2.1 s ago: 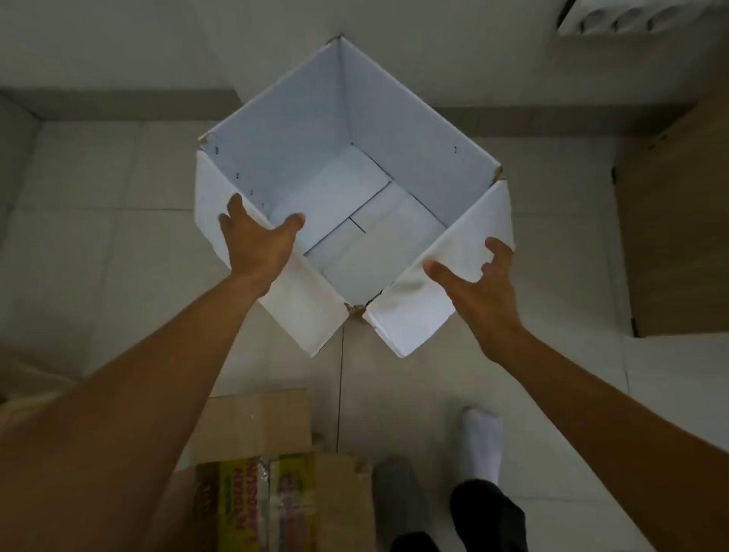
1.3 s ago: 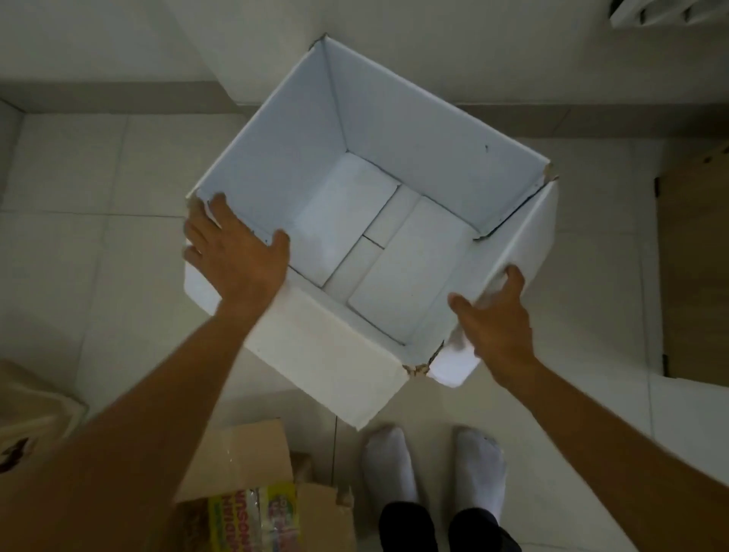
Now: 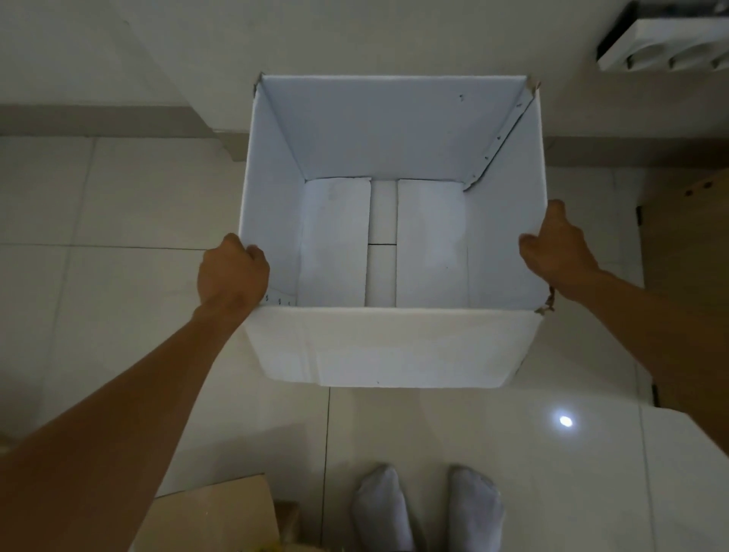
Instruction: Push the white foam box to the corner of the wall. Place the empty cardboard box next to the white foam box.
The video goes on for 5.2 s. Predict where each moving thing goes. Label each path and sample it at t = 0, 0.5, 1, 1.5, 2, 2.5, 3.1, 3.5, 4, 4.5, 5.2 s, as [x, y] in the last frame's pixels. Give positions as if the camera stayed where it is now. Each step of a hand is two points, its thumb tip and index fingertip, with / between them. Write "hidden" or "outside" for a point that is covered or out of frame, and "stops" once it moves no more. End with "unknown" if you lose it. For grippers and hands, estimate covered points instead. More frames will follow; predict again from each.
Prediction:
large white box: [390, 228] [388, 213] [417, 249] stops
left hand: [247, 243]/[238, 254] [243, 230]/[230, 238] [244, 253]/[188, 236] [179, 515]/[108, 477] outside outside outside outside outside outside outside
right hand: [525, 235]/[539, 213] [521, 227]/[536, 199] [519, 246]/[557, 199] [434, 469]/[468, 393] outside outside outside outside outside outside outside

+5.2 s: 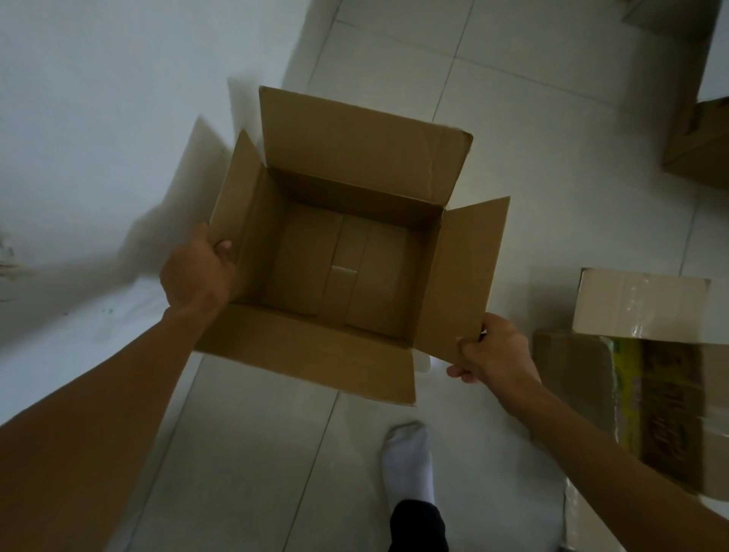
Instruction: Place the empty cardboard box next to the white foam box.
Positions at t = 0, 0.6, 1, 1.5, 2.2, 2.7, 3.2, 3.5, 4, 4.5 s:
plain brown empty cardboard box: [347, 256] [345, 255] [316, 234] [316, 234] [316, 234] [316, 234] [316, 234] [316, 234] [316, 234] [343, 251]
small cardboard box with yellow printed interior: [644, 398] [644, 398] [644, 398] [644, 398] [611, 404] [603, 400] [591, 396] [594, 394] [596, 369] [596, 369]
left hand: [221, 239]/[204, 229] [218, 248]/[173, 219] [387, 293]/[351, 250] [655, 413]/[591, 381] [595, 410]/[586, 427] [624, 488]/[636, 499] [655, 505]/[671, 515] [654, 502]/[638, 526] [457, 417]/[460, 441] [213, 267]/[154, 248]
right hand: [463, 339]/[461, 327] [470, 332]/[498, 316] [583, 356]/[604, 331] outside outside outside outside outside [623, 387]/[619, 365] [475, 288]/[502, 271]

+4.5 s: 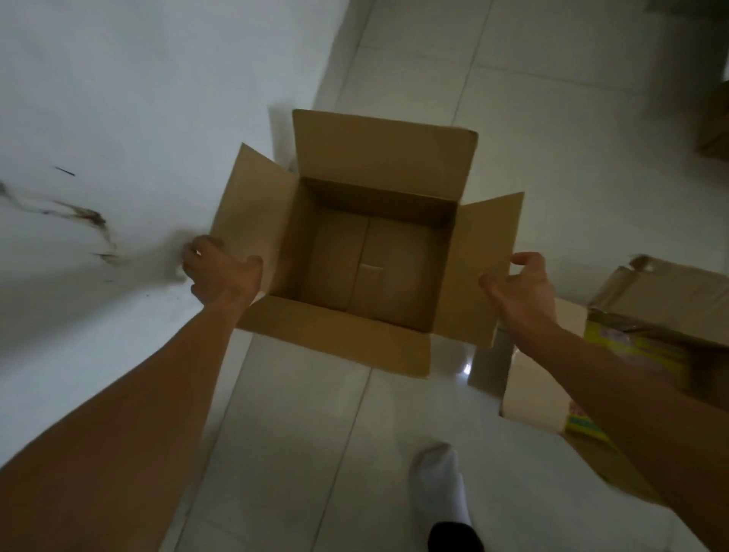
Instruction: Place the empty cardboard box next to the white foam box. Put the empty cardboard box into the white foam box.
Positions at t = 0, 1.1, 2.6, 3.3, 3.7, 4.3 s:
plain brown empty cardboard box: [370, 250] [413, 231] outside outside outside outside
left hand: [256, 259]/[211, 245] [255, 218]/[253, 275] unknown
right hand: [484, 270]/[511, 255] [699, 267]/[674, 285] unknown

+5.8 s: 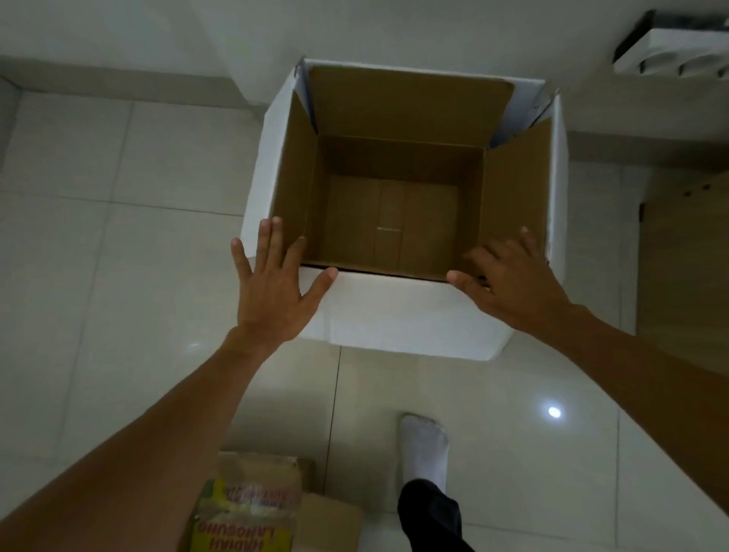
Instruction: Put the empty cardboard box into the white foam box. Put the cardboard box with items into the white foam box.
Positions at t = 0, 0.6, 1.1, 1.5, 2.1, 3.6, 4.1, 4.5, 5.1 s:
small cardboard box with yellow printed interior: [256, 512] [256, 512] [256, 512] [243, 517] [239, 521] [408, 165] [403, 168] [403, 168] [395, 194]
left hand: [332, 269]/[303, 239] outside/[138, 516] outside outside outside [411, 279]/[391, 258] [380, 252]/[380, 286] [374, 203]/[368, 189] [384, 248]/[347, 203]
right hand: [452, 275]/[471, 267] [325, 469]/[331, 429] [257, 544]/[248, 487] [257, 492]/[255, 446] [261, 488]/[260, 476] [527, 20]/[500, 29] [475, 109]/[476, 61] [466, 201]/[443, 176] [435, 246]/[424, 233]

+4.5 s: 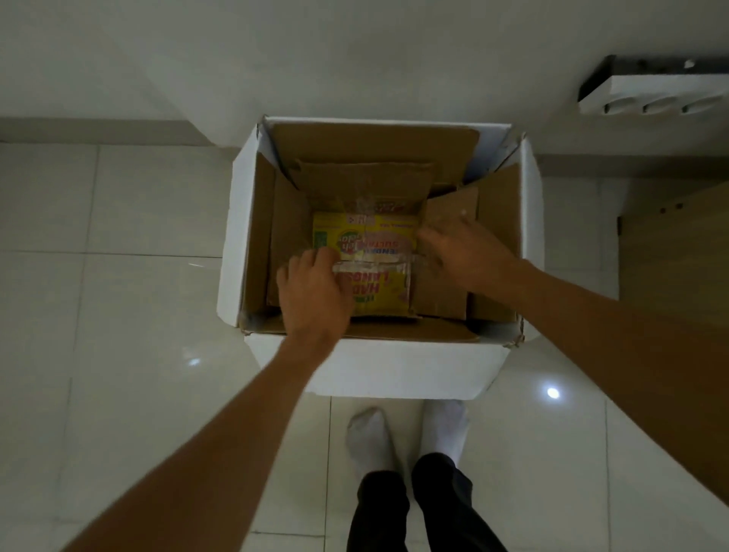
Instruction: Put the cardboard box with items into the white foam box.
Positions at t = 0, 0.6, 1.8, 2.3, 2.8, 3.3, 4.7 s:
large white box: [382, 267] [382, 267] [382, 267] [382, 267] [379, 265] [454, 314] [658, 366]
plain brown empty cardboard box: [382, 230] [382, 230] [382, 230] [382, 230] [377, 231] [434, 272] [609, 310]
small cardboard box with yellow printed interior: [367, 250] [367, 251] [374, 248] [374, 245] [375, 251] [437, 295] [607, 337]
left hand: [343, 271]/[337, 256] [361, 300]/[321, 254] [359, 300]/[305, 243] [295, 274]/[256, 217] [265, 291]/[260, 297] [326, 338]/[319, 345] [496, 367]/[481, 378]
right hand: [438, 256]/[414, 229] [413, 293]/[402, 277] [441, 292]/[430, 256] [488, 269]/[499, 227] [496, 296]/[508, 281] [574, 334]/[569, 329] [711, 408]/outside

